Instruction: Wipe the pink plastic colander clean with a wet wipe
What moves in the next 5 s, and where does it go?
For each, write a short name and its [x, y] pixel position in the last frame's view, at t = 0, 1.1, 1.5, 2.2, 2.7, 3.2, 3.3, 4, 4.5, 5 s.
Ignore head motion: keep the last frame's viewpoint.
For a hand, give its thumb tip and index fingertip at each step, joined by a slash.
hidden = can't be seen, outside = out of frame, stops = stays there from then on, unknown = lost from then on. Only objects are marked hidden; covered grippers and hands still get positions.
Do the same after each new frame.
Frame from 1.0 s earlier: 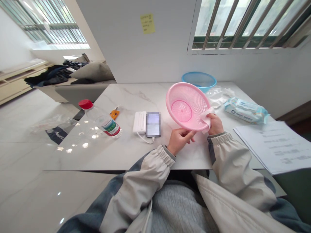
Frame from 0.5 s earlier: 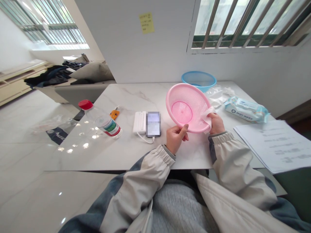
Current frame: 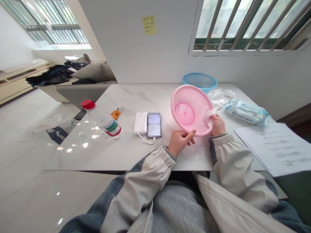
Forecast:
pink plastic colander: [191, 111] [184, 109] [189, 106] [190, 109] [190, 110] [185, 109] [184, 109] [190, 107] [191, 110] [190, 111]
white wet wipe: [209, 117] [203, 116] [207, 116] [210, 115] [209, 115] [204, 115] [203, 114] [209, 115] stops
left hand: [197, 131]/[195, 142] [199, 133]/[198, 143] [196, 129]/[195, 140] [200, 134]/[199, 145] [202, 137]/[201, 147] [203, 139]/[200, 146] [203, 139]/[199, 147] [191, 125]/[191, 138] [199, 133]/[199, 145] [201, 136]/[201, 147]
right hand: [207, 115]/[211, 114] [201, 116]/[203, 114] [204, 115]/[206, 112] [208, 114]/[210, 110] [206, 114]/[208, 111] [203, 114]/[205, 112] [202, 114]/[204, 112] [208, 114]/[210, 111] stops

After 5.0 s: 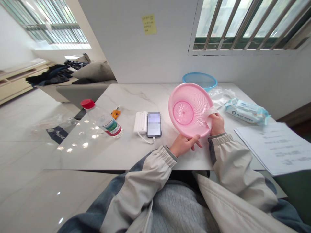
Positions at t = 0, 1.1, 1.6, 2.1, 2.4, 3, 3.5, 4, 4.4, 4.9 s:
pink plastic colander: [190, 111] [192, 106] [190, 111] [189, 110] [186, 111] [190, 107] [190, 111] [186, 110] [182, 111] [191, 107]
white wet wipe: [209, 115] [209, 116] [209, 115] [208, 114] [205, 115] [208, 116] [208, 115] [205, 115] [202, 115] [209, 116]
left hand: [201, 136]/[201, 147] [197, 129]/[196, 140] [200, 133]/[201, 145] [201, 137]/[203, 148] [205, 141]/[203, 148] [199, 131]/[199, 142] [201, 135]/[199, 146] [203, 139]/[201, 148] [204, 142]/[201, 149] [197, 129]/[196, 141]
right hand: [207, 113]/[209, 111] [208, 114]/[210, 111] [207, 114]/[209, 111] [205, 114]/[207, 112] [202, 115]/[204, 112] [206, 115]/[208, 112] [206, 114]/[208, 112] [202, 115]/[205, 113] [200, 116]/[202, 113] [207, 115]/[210, 112]

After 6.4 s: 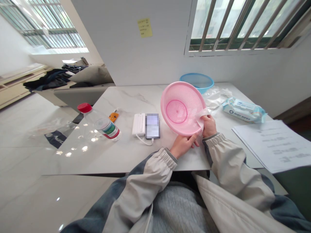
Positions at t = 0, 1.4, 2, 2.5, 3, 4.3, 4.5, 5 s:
pink plastic colander: [183, 109] [190, 110] [188, 111] [188, 111] [195, 103] [195, 106] stops
white wet wipe: [201, 116] [208, 116] [207, 116] [206, 115] [213, 115] stops
left hand: [198, 133]/[198, 146] [195, 132]/[199, 145] [200, 135]/[199, 146] [203, 142]/[201, 148] [187, 124]/[186, 129] [191, 128]/[189, 130] [193, 129]/[190, 130] [193, 129]/[191, 133]
right hand: [200, 117]/[202, 113] [207, 114]/[209, 112] [204, 114]/[207, 112] [204, 114]/[206, 111] [210, 114]/[214, 110] stops

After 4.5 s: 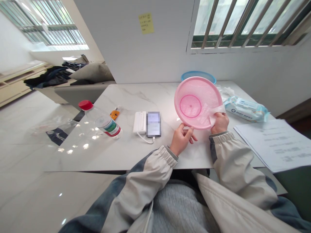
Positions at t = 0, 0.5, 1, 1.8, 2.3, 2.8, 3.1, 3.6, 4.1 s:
pink plastic colander: [197, 104] [196, 105] [195, 106] [195, 105] [194, 107] [191, 110] [189, 110] [196, 103] [195, 107]
left hand: [194, 127]/[191, 129] [195, 127]/[193, 132] [202, 134]/[200, 139] [188, 123]/[189, 133] [191, 126]/[194, 140] [200, 134]/[199, 144] [203, 136]/[201, 144] [186, 122]/[188, 132] [191, 127]/[194, 141]
right hand: [213, 113]/[218, 111] [212, 113]/[216, 111] [210, 113]/[214, 111] [211, 113]/[215, 110] [212, 114]/[215, 111] [209, 113]/[211, 111] [207, 113]/[210, 110] [213, 111]/[216, 109] [212, 112]/[215, 108]

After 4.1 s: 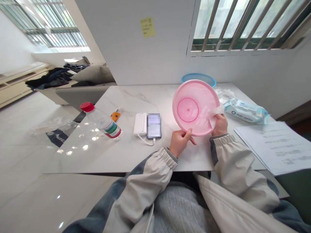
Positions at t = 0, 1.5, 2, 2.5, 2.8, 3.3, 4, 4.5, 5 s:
white wet wipe: [215, 115] [214, 114] [214, 114] [211, 113] [209, 114] [206, 114] [206, 114] [204, 114] [203, 114]
left hand: [192, 128]/[194, 143] [192, 128]/[193, 143] [198, 135]/[198, 148] [198, 136]/[198, 147] [198, 136]/[197, 147] [199, 139]/[197, 147] [199, 139]/[198, 147] [201, 141]/[196, 147] [199, 139]/[196, 146]
right hand: [212, 113]/[215, 109] [212, 113]/[215, 108] [211, 112]/[214, 109] [208, 113]/[211, 110] [205, 114]/[208, 110] [199, 114]/[204, 110] [199, 114]/[202, 108] [197, 117]/[199, 110] [196, 118]/[198, 110]

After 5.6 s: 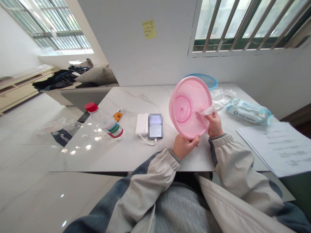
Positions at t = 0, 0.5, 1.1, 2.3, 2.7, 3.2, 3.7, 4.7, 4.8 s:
pink plastic colander: [190, 108] [188, 110] [183, 110] [194, 111] [194, 112] [203, 105] [212, 99] [207, 104] [207, 104]
white wet wipe: [206, 113] [203, 113] [201, 112] [203, 114] [201, 119] [205, 117] [212, 116] [216, 113] [216, 113]
left hand: [198, 136]/[198, 147] [199, 137]/[199, 148] [196, 133]/[197, 145] [202, 142]/[194, 148] [202, 143]/[195, 149] [199, 137]/[194, 146] [190, 127]/[189, 130] [189, 131]/[180, 114] [189, 132]/[184, 115]
right hand: [202, 114]/[205, 107] [205, 110]/[205, 107] [202, 113]/[201, 111] [205, 111]/[203, 109] [201, 112]/[197, 112] [206, 110]/[205, 109] [217, 107]/[218, 106] [221, 107]/[220, 106] [221, 107]/[220, 106]

